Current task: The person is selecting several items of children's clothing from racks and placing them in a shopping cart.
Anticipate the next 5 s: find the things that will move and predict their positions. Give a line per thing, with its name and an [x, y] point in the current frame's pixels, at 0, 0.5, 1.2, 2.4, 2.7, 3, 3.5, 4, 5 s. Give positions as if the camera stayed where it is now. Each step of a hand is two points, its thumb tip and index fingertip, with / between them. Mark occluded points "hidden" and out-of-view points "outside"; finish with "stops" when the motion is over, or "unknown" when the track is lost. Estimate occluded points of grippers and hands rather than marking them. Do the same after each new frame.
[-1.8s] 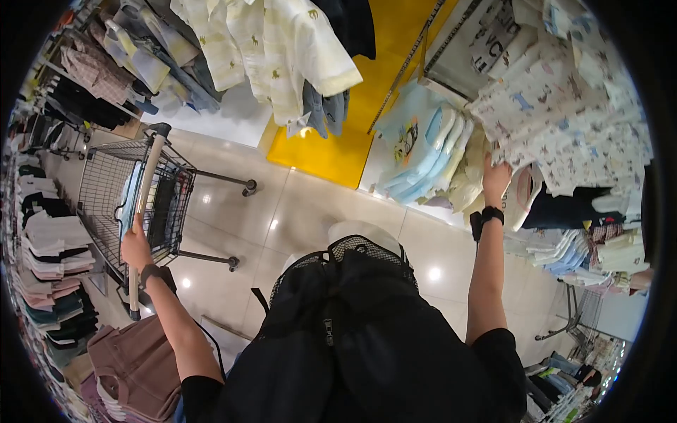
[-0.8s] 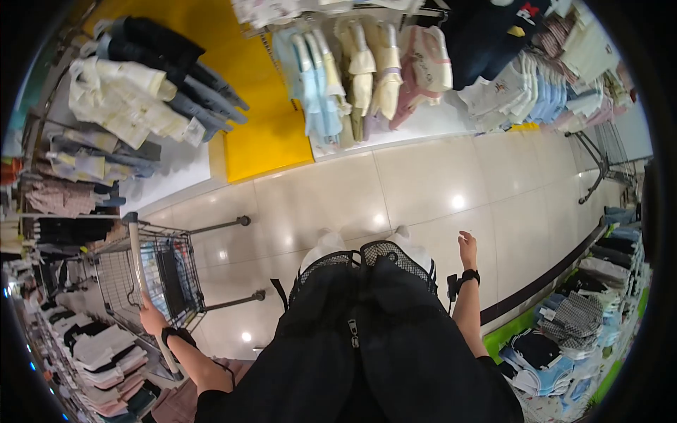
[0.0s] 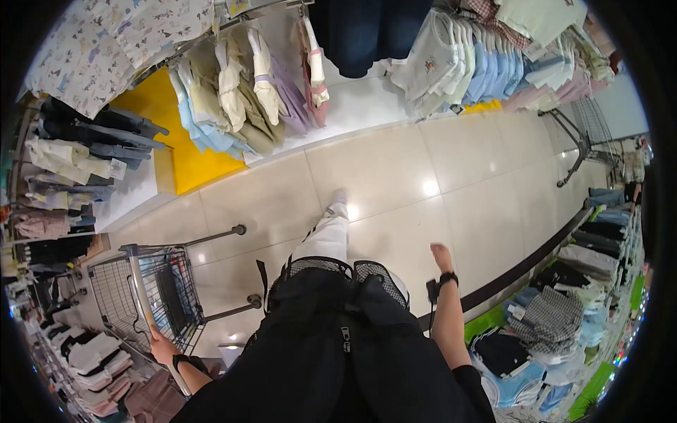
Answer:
metal shopping cart: [148, 298] [171, 279] [239, 235] [246, 233] [231, 254] [211, 284] [175, 275] [152, 251] [136, 269]
pink and cream outfit on hanger: [315, 72] [315, 72] [315, 72] [315, 72] [315, 72] [315, 72] [314, 73] [308, 72] [310, 92]
left hand: [151, 323]/[156, 334] [182, 322]/[185, 333] [264, 273]/[263, 296] [294, 298]/[294, 317] [281, 314]/[283, 332] [256, 329]/[258, 345] [208, 312]/[211, 330] [179, 297]/[183, 312] [156, 299]/[164, 316]
right hand: [433, 243]/[431, 244] [465, 95]/[464, 89] [465, 16]/[464, 4] [476, 24]/[479, 19] [436, 39]/[429, 32] [362, 68]/[352, 65] [322, 82]/[323, 92] [317, 90]/[316, 101] [317, 92]/[318, 96]

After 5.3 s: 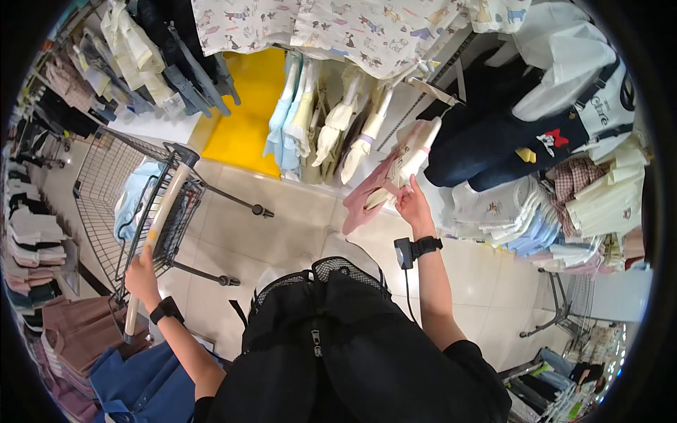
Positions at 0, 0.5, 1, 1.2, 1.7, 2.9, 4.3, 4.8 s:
metal shopping cart: [140, 206] [132, 220] [132, 222] [129, 222] [131, 225] [133, 221] [149, 196] [138, 200]
pink and cream outfit on hanger: [394, 174] [391, 184] [396, 175] [389, 177] [360, 172] [400, 159] stops
left hand: [147, 245]/[140, 258] [142, 253]/[136, 266] [143, 253]/[136, 265] [142, 252]/[135, 263] [145, 254]/[136, 264] [144, 251]/[136, 263] [153, 261]/[150, 277] [143, 260]/[142, 274]
right hand: [415, 172]/[407, 183] [416, 167]/[416, 185] [411, 175]/[400, 179] [401, 163]/[389, 171] [384, 137]/[376, 148] [452, 182]/[459, 175] [379, 76]/[380, 64] [340, 57]/[342, 44]

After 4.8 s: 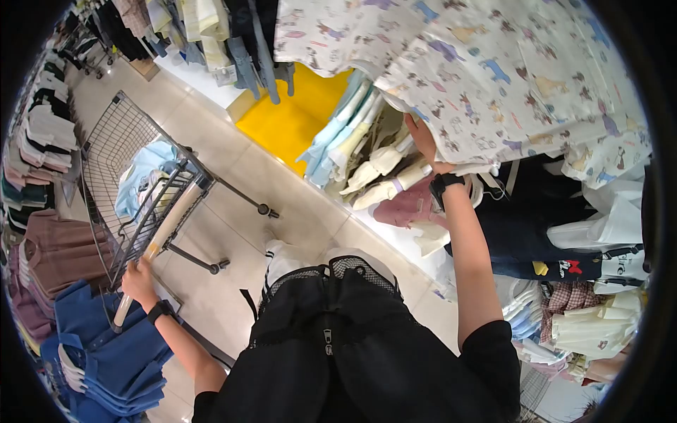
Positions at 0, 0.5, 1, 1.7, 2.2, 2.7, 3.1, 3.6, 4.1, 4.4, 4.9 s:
metal shopping cart: [148, 188] [128, 177] [116, 165] [116, 137] [116, 131] [112, 139] [117, 150] [129, 178] [155, 214] [171, 224] [197, 249]
left hand: [140, 254]/[137, 266] [127, 214]/[124, 230] [115, 189]/[113, 203] [110, 168]/[109, 183] [105, 152]/[106, 164] [105, 149]/[104, 160] [110, 156]/[105, 166] [116, 180]/[110, 189] [141, 219]/[130, 221] [153, 237]/[140, 239] [185, 274]/[170, 276]
right hand: [412, 116]/[420, 102] [405, 104]/[419, 96] [386, 95]/[413, 97] [421, 121]/[436, 121] [398, 104]/[410, 98] [324, 316]/[328, 315] [305, 341]/[305, 337] [323, 353]/[324, 350] [316, 379]/[313, 377] [381, 358]/[379, 354] [428, 381]/[426, 379]

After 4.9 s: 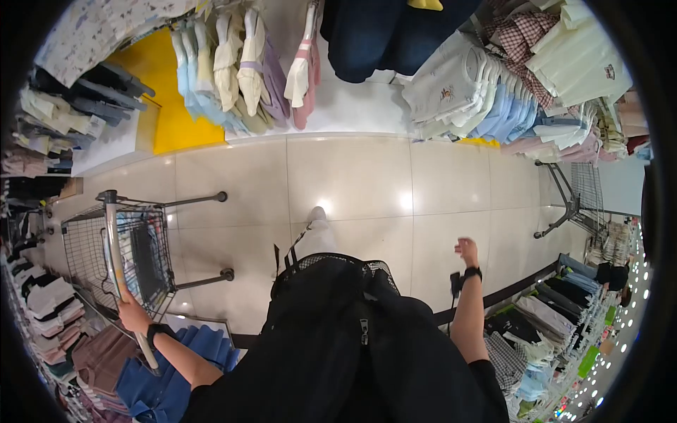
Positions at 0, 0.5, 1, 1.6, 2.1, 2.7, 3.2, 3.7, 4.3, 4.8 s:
metal shopping cart: [123, 259] [166, 260] [256, 268] [289, 233] [298, 213] [321, 209] [319, 216] [334, 219] [357, 218] [414, 222]
left hand: [124, 285]/[124, 298] [176, 291]/[172, 307] [273, 298]/[263, 318] [322, 273]/[304, 293] [342, 258]/[331, 281] [359, 248]/[350, 272] [356, 251]/[340, 274] [369, 247]/[348, 272] [386, 247]/[372, 274] [437, 244]/[425, 271]
right hand: [460, 236]/[457, 237] [440, 312]/[437, 313] [506, 218]/[503, 216] [496, 102]/[493, 95] [492, 82]/[494, 76] [486, 79]/[492, 70] [487, 92]/[487, 77] [490, 111]/[488, 97] [510, 187]/[509, 185] [519, 195]/[517, 194]

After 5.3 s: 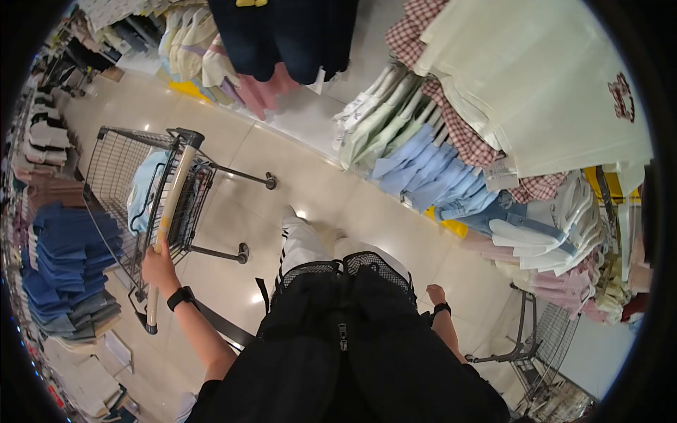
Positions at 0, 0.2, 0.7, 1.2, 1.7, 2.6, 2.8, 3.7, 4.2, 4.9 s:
metal shopping cart: [150, 197] [141, 193] [106, 173] [90, 154] [80, 132] [69, 119] [66, 117] [62, 114] [61, 111] [61, 107]
left hand: [162, 234]/[156, 251] [153, 227]/[147, 245] [115, 188]/[112, 205] [93, 159]/[91, 175] [78, 146]/[77, 158] [69, 127]/[67, 139] [67, 121]/[65, 133] [60, 123]/[58, 132] [57, 122]/[55, 130] [59, 110]/[57, 120]
right hand: [426, 286]/[426, 284] [419, 272]/[420, 270] [381, 227]/[383, 225] [355, 235]/[357, 232] [197, 57]/[200, 48] [182, 44]/[189, 31] [164, 50]/[166, 36] [181, 88]/[191, 77] [154, 90]/[159, 88] [122, 168]/[127, 170]

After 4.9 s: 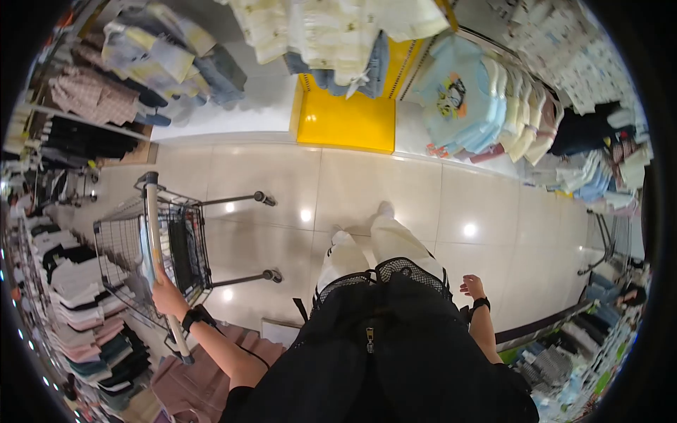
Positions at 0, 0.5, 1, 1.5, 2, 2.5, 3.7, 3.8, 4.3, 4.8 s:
metal shopping cart: [154, 252] [202, 258] [282, 266] [332, 241] [414, 227] [496, 241] [550, 232] [560, 234] [570, 241] [572, 241]
left hand: [160, 262]/[162, 281] [194, 270]/[192, 289] [273, 275]/[253, 296] [330, 255]/[305, 285] [431, 243]/[395, 272] [515, 252]/[483, 275] [562, 267]/[547, 283] [570, 266]/[558, 282] [574, 281]/[571, 288] [574, 290]/[574, 295]
right hand: [464, 276]/[463, 275] [483, 292]/[481, 291] [506, 298]/[502, 298] [543, 243]/[540, 242] [545, 253]/[542, 255] [553, 289]/[550, 288] [586, 237]/[585, 233] [594, 214]/[594, 210] [597, 187]/[595, 183] [592, 182]/[590, 179]

